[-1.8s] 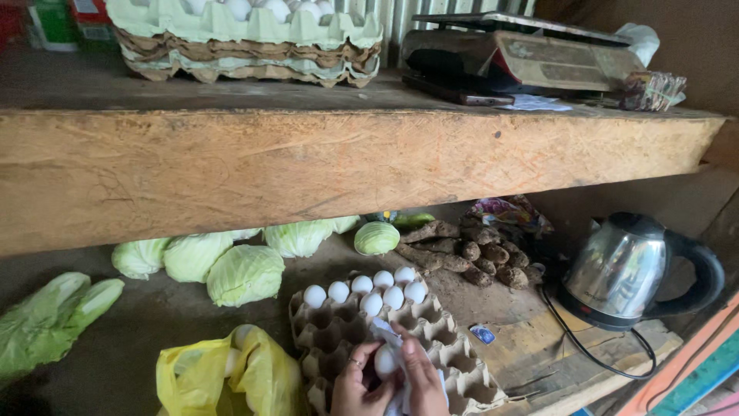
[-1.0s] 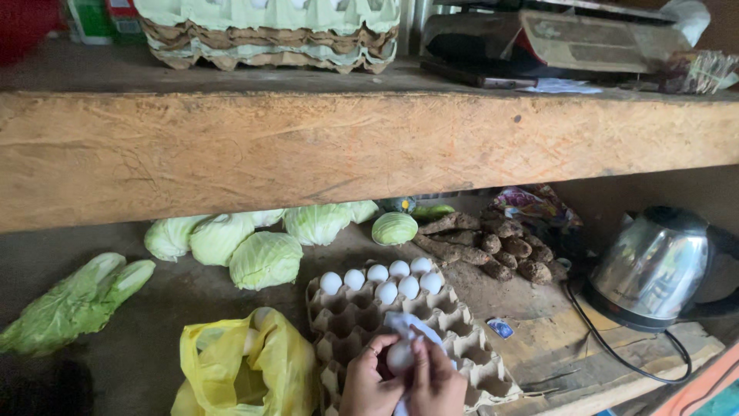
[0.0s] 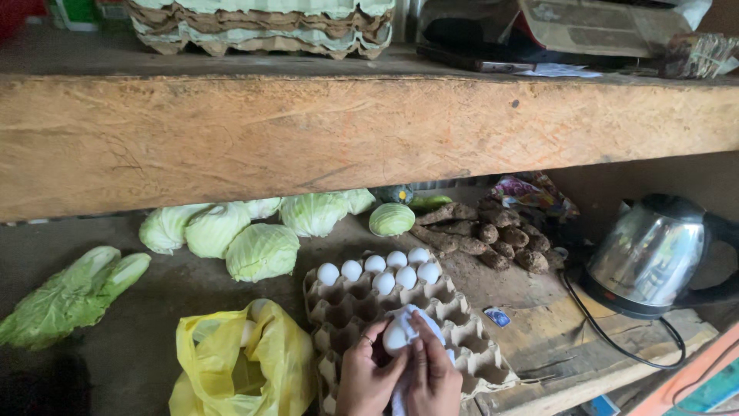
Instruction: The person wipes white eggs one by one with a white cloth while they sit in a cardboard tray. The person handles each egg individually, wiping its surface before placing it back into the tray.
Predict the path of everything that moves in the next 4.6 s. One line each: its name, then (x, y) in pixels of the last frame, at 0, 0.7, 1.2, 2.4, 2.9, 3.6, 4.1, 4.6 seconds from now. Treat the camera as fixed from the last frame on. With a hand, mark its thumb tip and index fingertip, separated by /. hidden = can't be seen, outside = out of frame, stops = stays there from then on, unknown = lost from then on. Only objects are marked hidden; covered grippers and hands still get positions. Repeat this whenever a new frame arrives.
white cloth: (418, 335) (415, 332) (419, 330) (410, 352) (413, 331) (414, 343) (413, 333) (412, 334)

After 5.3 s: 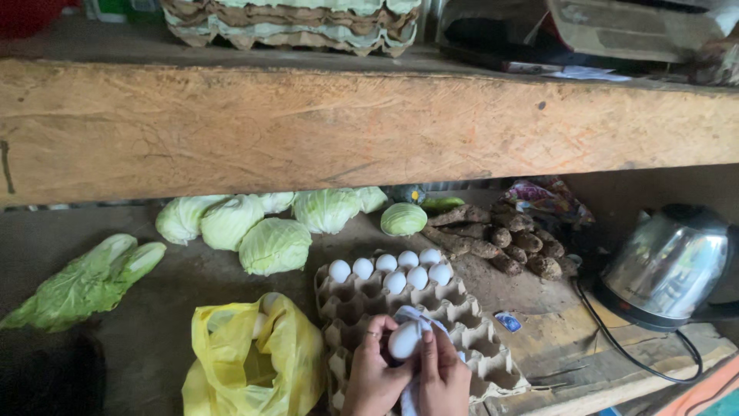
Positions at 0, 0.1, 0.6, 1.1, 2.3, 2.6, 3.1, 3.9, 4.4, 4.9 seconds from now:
white cloth: (423, 342) (425, 333) (424, 351) (430, 342) (426, 336) (423, 350) (419, 358) (414, 394) outside outside
left hand: (423, 350)/(402, 325) (420, 349)/(399, 326) (416, 347)/(409, 317) (418, 350)/(414, 328) (413, 346)/(404, 311) (412, 345)/(400, 321) (419, 350)/(407, 327) (420, 349)/(411, 321) (408, 336)/(400, 326) (414, 342)/(399, 315)
right hand: (425, 337)/(424, 320) (424, 336)/(426, 316) (431, 335)/(430, 323) (420, 337)/(421, 319) (414, 347)/(412, 330) (413, 340)/(418, 330) (422, 333)/(424, 332) (420, 328)/(423, 332) (408, 326)/(415, 323) (415, 321)/(416, 305)

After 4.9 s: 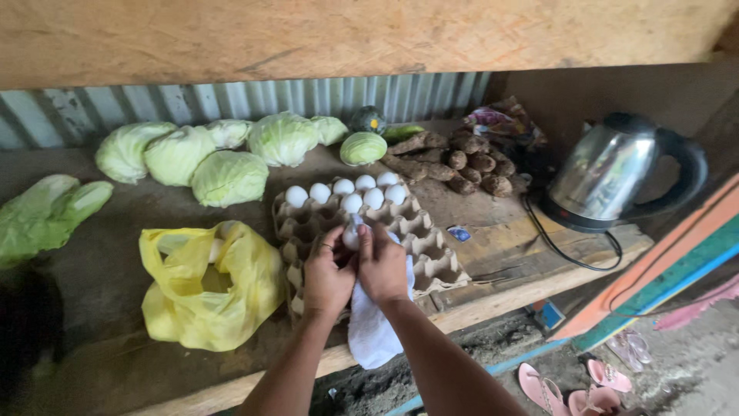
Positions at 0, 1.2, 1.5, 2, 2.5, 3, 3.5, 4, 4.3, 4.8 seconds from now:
white egg: (351, 238) (346, 249) (342, 247) (343, 237) (344, 240) (341, 237) (341, 241) (337, 250) (340, 245) (340, 240)
white cloth: (374, 317) (377, 316) (371, 314) (370, 312) (369, 313) (367, 313) (370, 303) (378, 250) stops
right hand: (357, 229)/(359, 216) (362, 236)/(362, 220) (362, 232)/(362, 219) (362, 236)/(362, 231) (363, 236)/(363, 229) (358, 234)/(357, 224) (351, 243)/(351, 221) (357, 242)/(357, 227) (360, 239)/(360, 226) (361, 241)/(363, 235)

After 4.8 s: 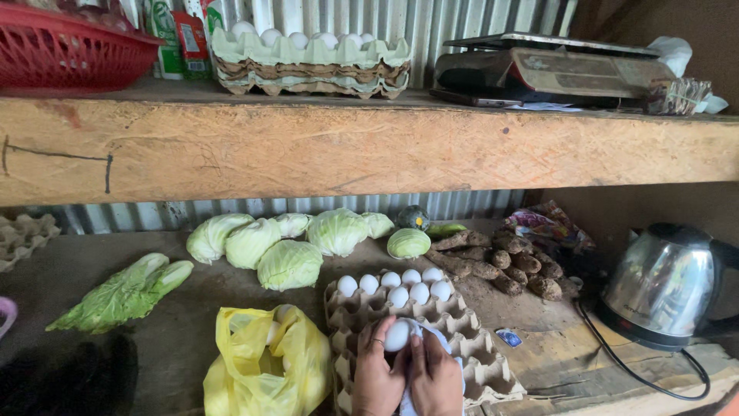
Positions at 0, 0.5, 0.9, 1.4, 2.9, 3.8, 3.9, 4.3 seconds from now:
right hand: (416, 338)/(418, 332) (414, 337)/(415, 327) (414, 336)/(418, 325) (416, 336)/(418, 324) (411, 338)/(413, 320) (410, 337)/(412, 313) (411, 339)/(412, 316) (413, 342)/(415, 324)

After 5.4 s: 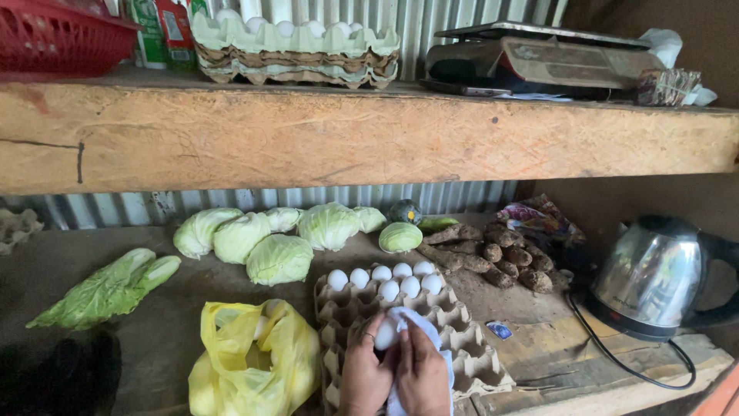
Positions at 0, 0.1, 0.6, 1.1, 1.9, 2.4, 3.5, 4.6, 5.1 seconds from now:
white cloth: (423, 344) (422, 350) (421, 352) (423, 351) (415, 374) (423, 362) (416, 374) (423, 354) (422, 353)

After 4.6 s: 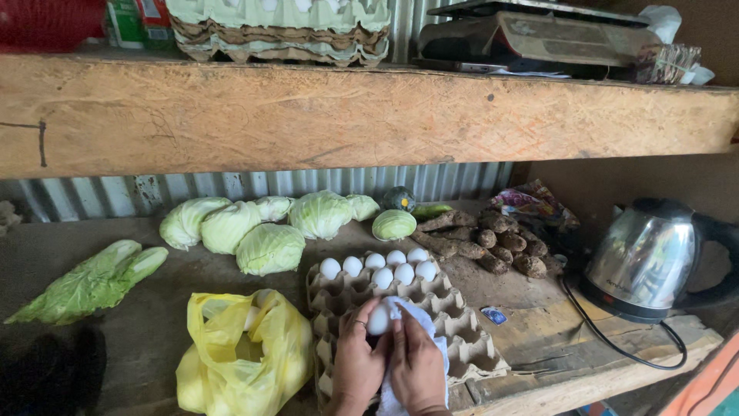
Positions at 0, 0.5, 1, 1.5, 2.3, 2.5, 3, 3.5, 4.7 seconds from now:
white cloth: (416, 344) (414, 343) (413, 357) (415, 345) (405, 370) (413, 355) (401, 379) (406, 358) (410, 353)

